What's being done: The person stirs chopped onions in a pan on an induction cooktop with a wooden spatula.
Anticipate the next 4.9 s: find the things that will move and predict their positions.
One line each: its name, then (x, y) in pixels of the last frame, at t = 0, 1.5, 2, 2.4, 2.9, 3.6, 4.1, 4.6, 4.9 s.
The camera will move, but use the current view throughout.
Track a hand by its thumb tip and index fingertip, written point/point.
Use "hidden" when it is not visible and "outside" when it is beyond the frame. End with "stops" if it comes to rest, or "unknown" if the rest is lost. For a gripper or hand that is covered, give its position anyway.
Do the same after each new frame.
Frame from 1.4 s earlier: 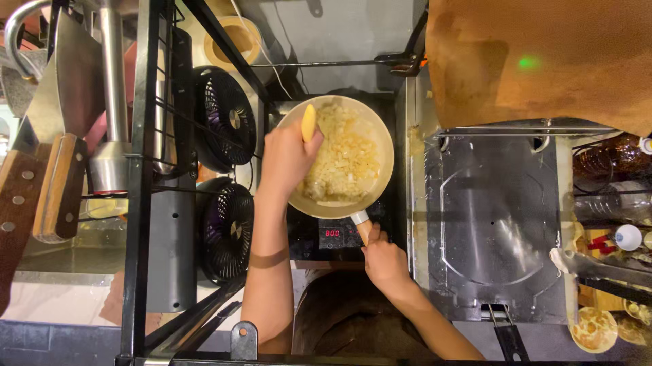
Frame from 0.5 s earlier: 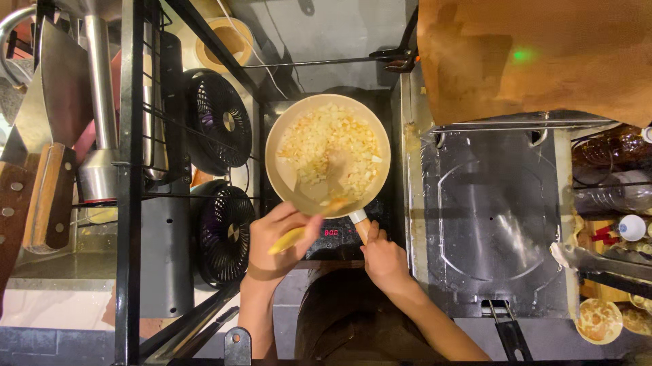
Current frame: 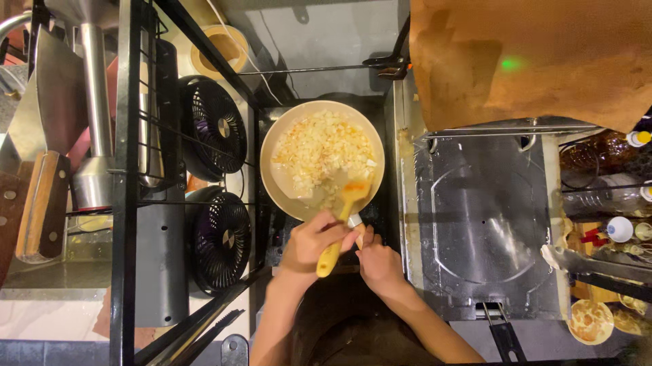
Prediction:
yellow wooden spatula: (343, 219) (315, 172) (295, 173) (303, 176) (319, 194) (332, 177) (294, 177) (304, 159) (331, 189)
left hand: (354, 235)/(347, 231) (307, 223)/(303, 201) (294, 227)/(287, 206) (290, 231)/(288, 211) (306, 243)/(305, 219) (315, 228)/(315, 209) (290, 227)/(286, 209) (302, 208)/(298, 195) (310, 246)/(308, 225)

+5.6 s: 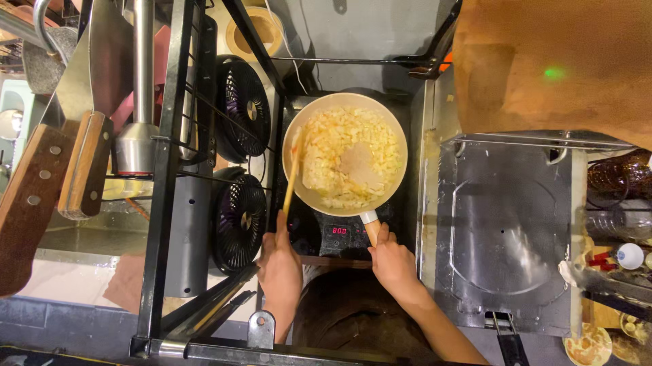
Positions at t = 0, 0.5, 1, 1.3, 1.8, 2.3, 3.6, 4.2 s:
yellow wooden spatula: (292, 175) (357, 195) (345, 185) (351, 182) (350, 177) (341, 187) (303, 169) (335, 169)
left hand: (287, 247)/(279, 212) (326, 257)/(334, 220) (323, 243)/(325, 214) (331, 232)/(332, 204) (327, 239)/(327, 212) (316, 250)/(316, 226) (293, 232)/(290, 204) (311, 224)/(314, 200)

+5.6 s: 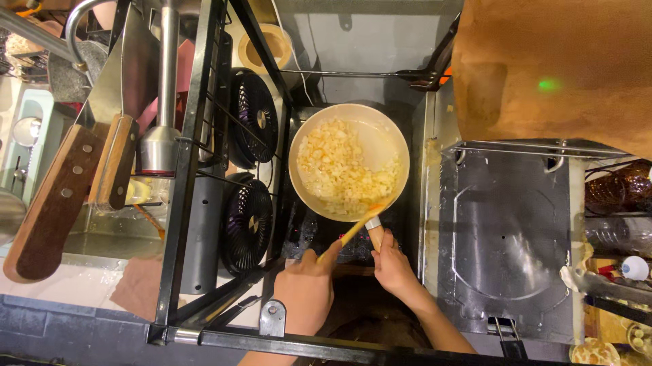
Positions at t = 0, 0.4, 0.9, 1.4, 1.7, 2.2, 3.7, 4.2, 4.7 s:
yellow wooden spatula: (351, 232) (320, 166) (352, 222) (328, 167) (322, 167) (314, 190) (341, 163) (310, 172) (326, 179)
left hand: (325, 270)/(334, 240) (300, 217)/(307, 185) (358, 237)/(357, 219) (339, 165)/(326, 181) (327, 154)/(327, 163) (327, 179)/(331, 189) (353, 154)/(350, 158) (319, 160)/(320, 166) (334, 168)/(332, 178)

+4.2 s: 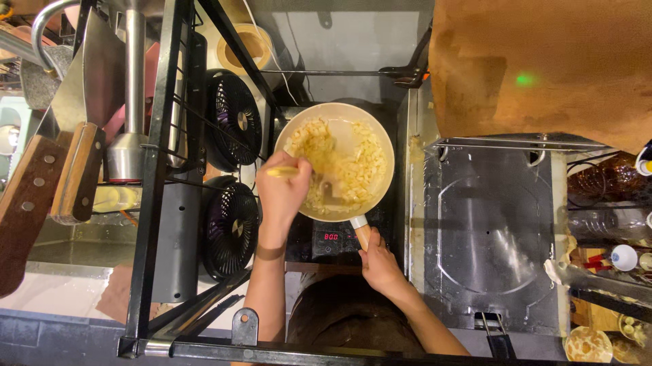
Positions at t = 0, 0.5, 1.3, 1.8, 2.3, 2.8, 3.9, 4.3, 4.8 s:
yellow wooden spatula: (293, 172) (310, 178) (325, 157) (316, 137) (315, 174) (290, 172) (288, 207) (322, 207) (305, 194)
left hand: (302, 159)/(303, 165) (318, 167)/(317, 177) (334, 150)/(337, 153) (315, 135)/(325, 139) (327, 159)/(329, 171) (302, 155)/(304, 160) (278, 185)/(291, 200) (312, 190)/(320, 206) (315, 196)/(311, 198)

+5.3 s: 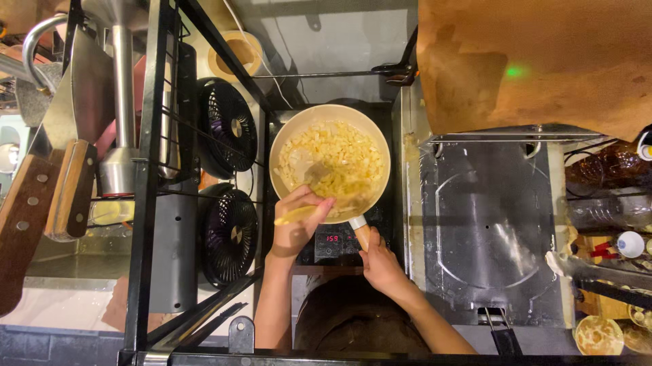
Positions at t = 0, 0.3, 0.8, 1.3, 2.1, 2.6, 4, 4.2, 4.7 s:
yellow wooden spatula: (318, 208) (317, 170) (314, 200) (314, 194) (292, 180) (306, 195) (315, 173) (325, 191) (313, 206)
left hand: (333, 200)/(328, 203) (331, 176)/(324, 174) (310, 185)/(322, 196) (329, 197)/(323, 198) (302, 166)/(293, 175) (304, 187)/(311, 196) (330, 183)/(321, 179) (342, 198)/(332, 195) (297, 220)/(297, 205)

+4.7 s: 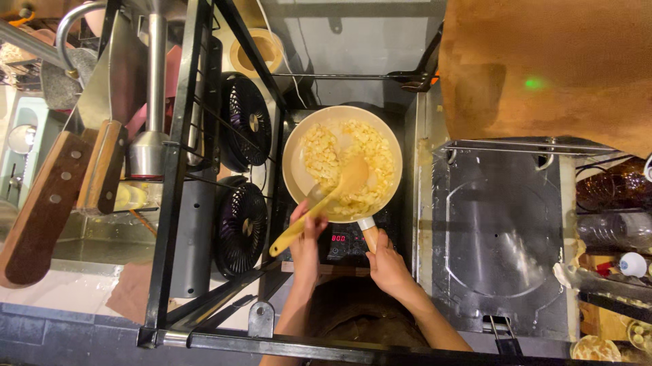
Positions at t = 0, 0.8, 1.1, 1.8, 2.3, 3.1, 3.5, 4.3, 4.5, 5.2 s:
yellow wooden spatula: (324, 203) (353, 217) (346, 202) (310, 247) (326, 226) (304, 251) (301, 218) (326, 199) (332, 201) (363, 178)
left hand: (308, 217)/(308, 202) (359, 254)/(365, 255) (341, 239)/(338, 215) (296, 293)/(294, 266) (312, 272)/(315, 252) (295, 316)/(293, 282) (284, 283)/(285, 238) (304, 261)/(308, 214) (314, 258)/(310, 218) (384, 178)/(377, 171)

